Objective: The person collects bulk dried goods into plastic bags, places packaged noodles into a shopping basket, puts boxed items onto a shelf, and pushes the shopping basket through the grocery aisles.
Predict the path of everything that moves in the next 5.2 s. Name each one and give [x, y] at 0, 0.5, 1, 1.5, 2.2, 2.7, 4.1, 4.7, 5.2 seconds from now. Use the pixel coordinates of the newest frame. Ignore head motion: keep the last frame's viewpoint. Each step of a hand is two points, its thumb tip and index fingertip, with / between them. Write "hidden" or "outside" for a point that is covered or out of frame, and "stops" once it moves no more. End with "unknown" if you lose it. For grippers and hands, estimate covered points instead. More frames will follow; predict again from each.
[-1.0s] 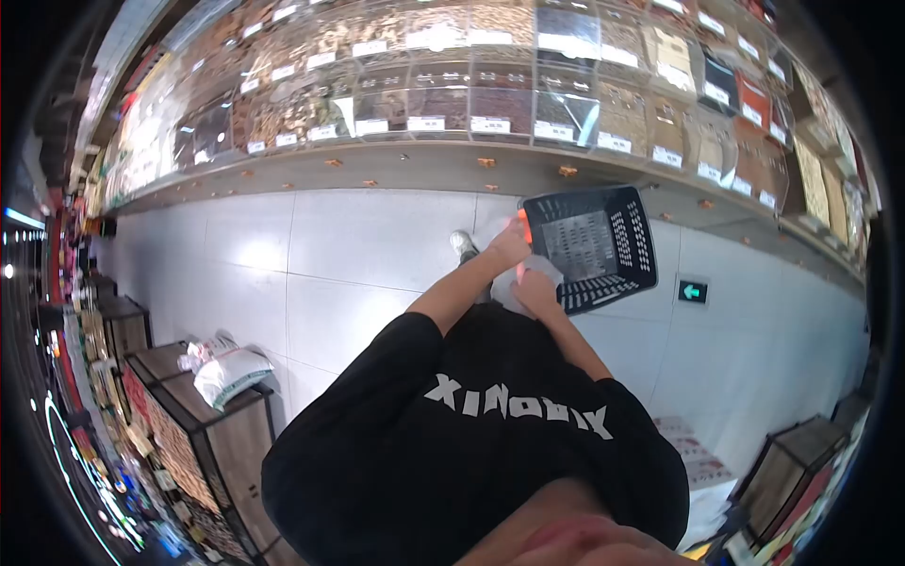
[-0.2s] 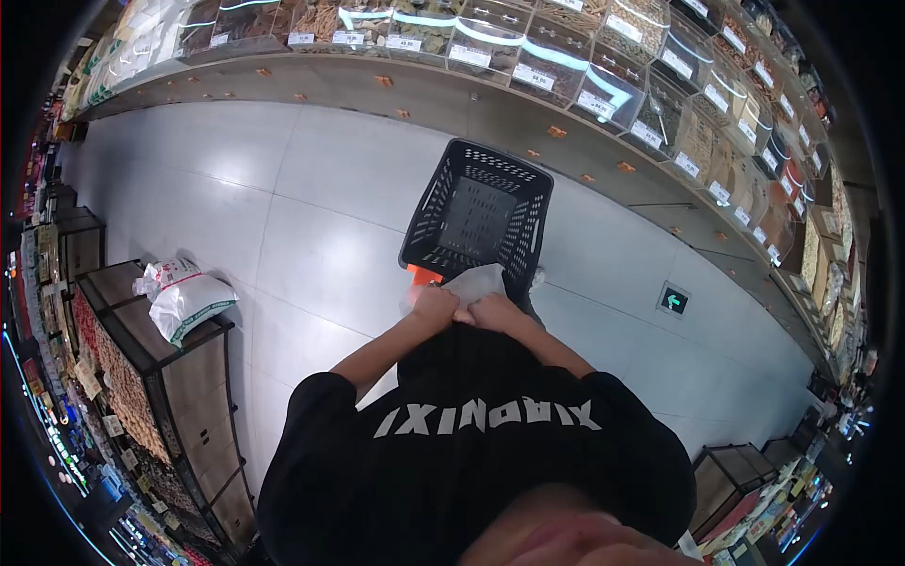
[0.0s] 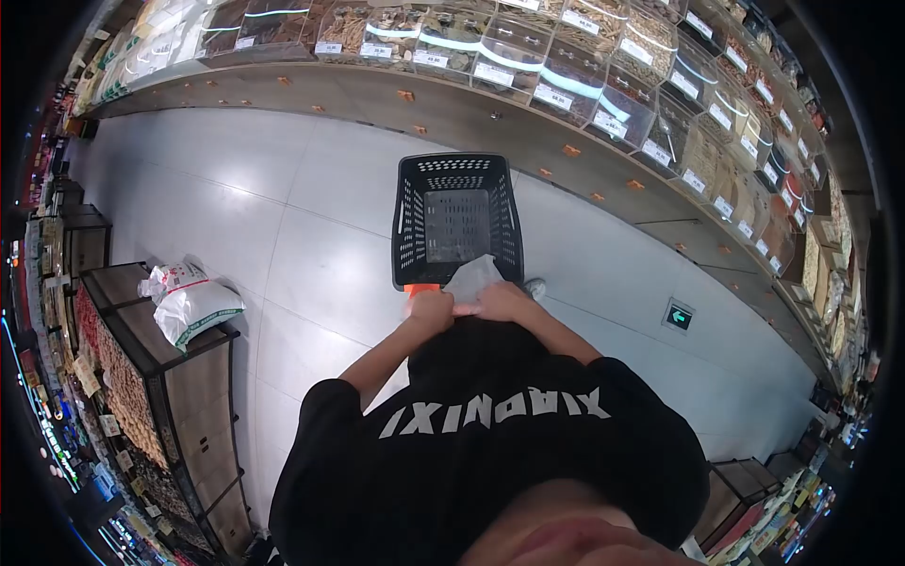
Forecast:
black shopping basket with orange handle: [457, 226] [395, 206] [369, 219] [364, 216] [323, 147] [309, 143] [297, 146] stops
clear plastic bag: [474, 279] [445, 207] [421, 152] [425, 140] [357, 85] [346, 78] outside outside [490, 2]
left hand: [447, 315]/[442, 309] [446, 236]/[439, 241] [436, 166]/[425, 172] [424, 169]/[415, 174] [346, 110]/[338, 112] [327, 88]/[320, 97] [254, 60]/[256, 66] [476, 28]/[476, 13] [496, 10]/[492, 11]
right hand: [469, 309]/[488, 307] [455, 235]/[441, 211] [428, 163]/[419, 155] [423, 162]/[419, 155] [353, 92]/[348, 90] [366, 66]/[374, 60] outside [515, 8]/[511, 14] [568, 30]/[559, 39]

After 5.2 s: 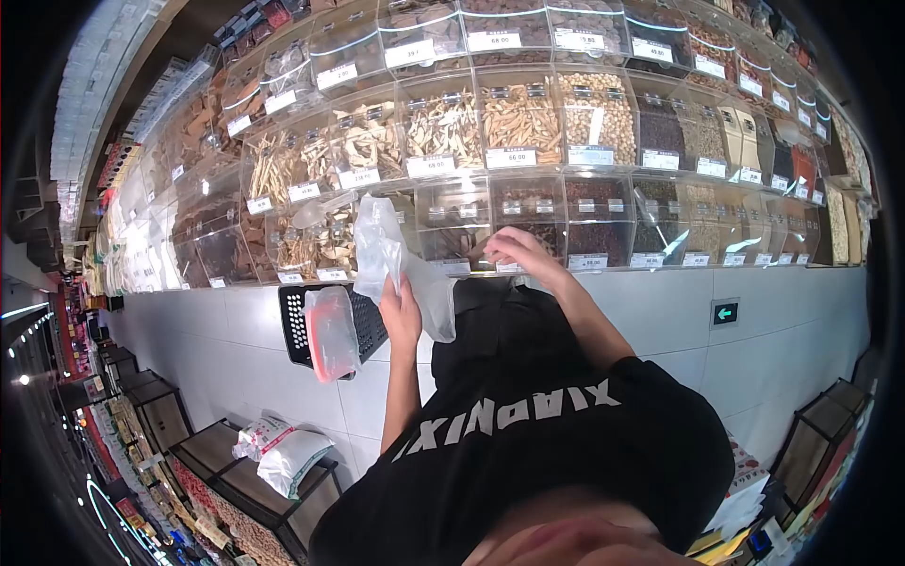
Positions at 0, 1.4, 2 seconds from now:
clear plastic bag: [393, 262] [415, 224] [396, 209]
clear bin lid with price label: [518, 127] [515, 109] [496, 55]
left hand: [404, 278]/[402, 269] [431, 231]/[425, 215] [420, 201]/[418, 199]
right hand: [494, 241]/[490, 244] [580, 124]/[556, 118] [493, 150]/[509, 103]

